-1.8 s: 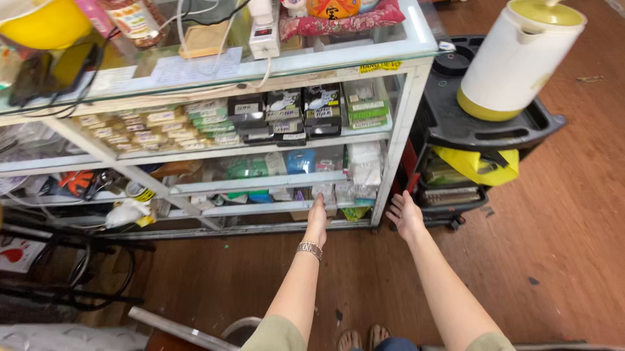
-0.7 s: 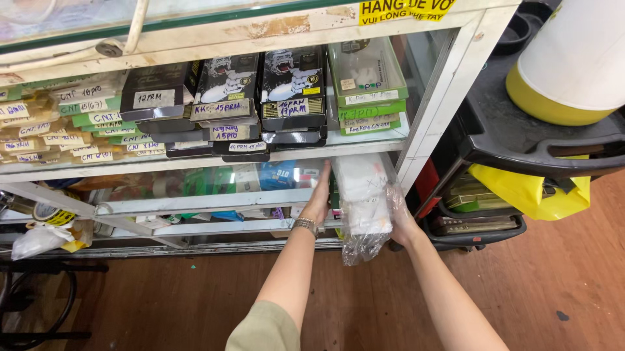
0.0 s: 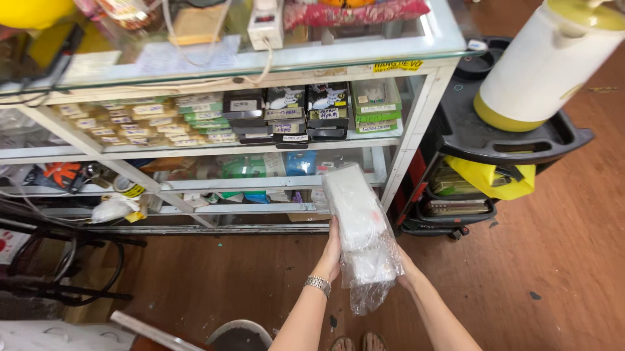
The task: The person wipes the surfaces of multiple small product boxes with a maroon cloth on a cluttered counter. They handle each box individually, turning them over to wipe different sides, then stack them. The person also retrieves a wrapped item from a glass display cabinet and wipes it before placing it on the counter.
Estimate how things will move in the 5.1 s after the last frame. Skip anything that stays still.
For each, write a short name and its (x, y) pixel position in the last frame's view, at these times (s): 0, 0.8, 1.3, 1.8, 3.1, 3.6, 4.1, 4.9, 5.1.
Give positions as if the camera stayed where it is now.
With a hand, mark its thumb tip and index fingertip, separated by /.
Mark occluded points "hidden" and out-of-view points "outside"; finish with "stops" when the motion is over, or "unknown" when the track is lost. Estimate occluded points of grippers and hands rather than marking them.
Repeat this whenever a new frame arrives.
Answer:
plain white pack in clear plastic: (353, 203) (314, 309) outside outside outside outside outside outside outside
labeled white pack in clear plastic: (371, 261) outside outside outside outside outside outside outside outside
left hand: (333, 216)/(341, 214) (280, 348)/(296, 320) outside outside outside outside outside outside outside
right hand: (388, 240)/(378, 237) outside/(348, 333) outside outside outside outside outside outside outside

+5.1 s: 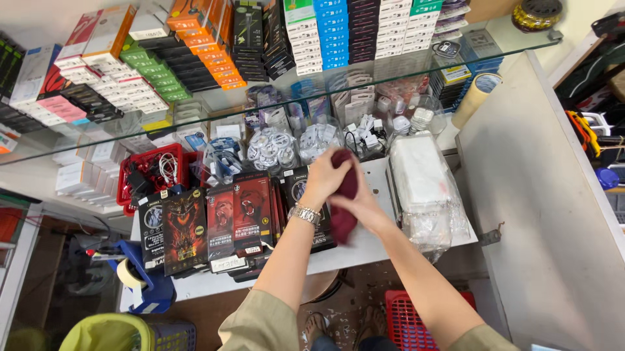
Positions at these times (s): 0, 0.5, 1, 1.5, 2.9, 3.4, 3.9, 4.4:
maroon cloth: (343, 195) (421, 165) (467, 159) (456, 143) (462, 183) (482, 191) (403, 167) (384, 171)
plain white pack in clear plastic: (420, 172) (405, 158) (422, 166) (423, 168) (419, 164) (412, 179) (395, 208) (376, 214)
left hand: (348, 160)/(341, 150) (406, 194)/(389, 183) (406, 195)/(401, 198) (401, 196)/(397, 199) (410, 166)/(403, 171) (401, 179)/(396, 178) (390, 205)/(379, 183) (374, 208)/(361, 189)
right hand: (333, 196)/(351, 157) (402, 178)/(430, 149) (454, 154)/(481, 147) (449, 143)/(476, 137) (455, 173)/(461, 166) (467, 183)/(482, 175) (396, 175)/(418, 153) (378, 181)/(399, 160)

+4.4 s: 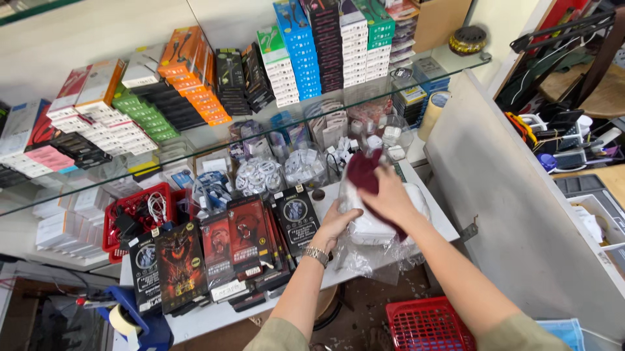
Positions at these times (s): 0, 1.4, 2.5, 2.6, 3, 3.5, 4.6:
maroon cloth: (365, 177) (416, 189) (436, 220) (432, 217) (428, 197) (429, 203) (405, 204)
plain white pack in clear plastic: (364, 213) (338, 189) (340, 198) stops
labeled white pack in clear plastic: (414, 202) (414, 202) (413, 197) (411, 196) (402, 183) (373, 183) (340, 190)
left hand: (361, 214)/(348, 200) (330, 189)/(336, 193) (389, 206)/(378, 204) (391, 207)/(380, 210) (387, 193)/(388, 191) (365, 188)/(368, 185) (333, 190)/(335, 187)
right hand: (362, 188)/(377, 167) (416, 181)/(426, 172) (433, 197)/(430, 202) (426, 199)/(425, 199) (424, 186)/(423, 179) (421, 186)/(429, 180) (412, 190)/(405, 193)

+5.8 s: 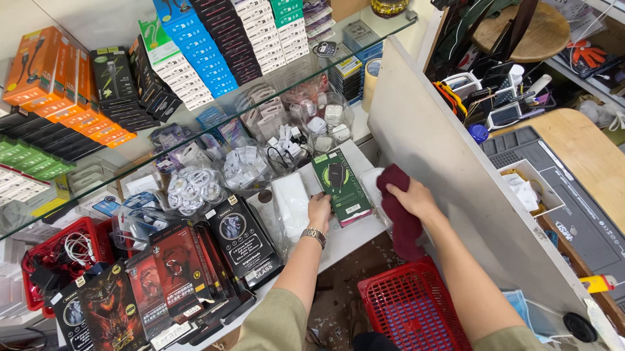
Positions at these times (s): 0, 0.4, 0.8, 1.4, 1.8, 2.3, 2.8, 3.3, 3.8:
maroon cloth: (400, 208) (367, 205) (344, 191) (327, 200) (352, 199) (304, 220) (350, 228) (340, 224) (319, 235)
labeled white pack in clear plastic: (377, 190) (393, 193) stops
green charger box: (341, 184) (332, 184) (314, 175) (283, 181) (295, 212) (302, 268) (302, 249) (308, 240) (280, 236)
left hand: (327, 196)/(327, 193) (327, 191)/(327, 198) (328, 185)/(331, 188) (310, 187)/(314, 187) (299, 204)/(305, 205) (302, 224)/(308, 226) (294, 231)/(304, 229) (319, 220)/(313, 199) (275, 186)/(304, 196)
right hand: (389, 187)/(400, 182) (360, 191)/(360, 191) (347, 192)/(357, 174) (321, 208)/(333, 185) (350, 207)/(354, 193) (312, 236)/(308, 213) (354, 195)/(333, 194) (341, 177)/(320, 181) (315, 209)/(312, 204)

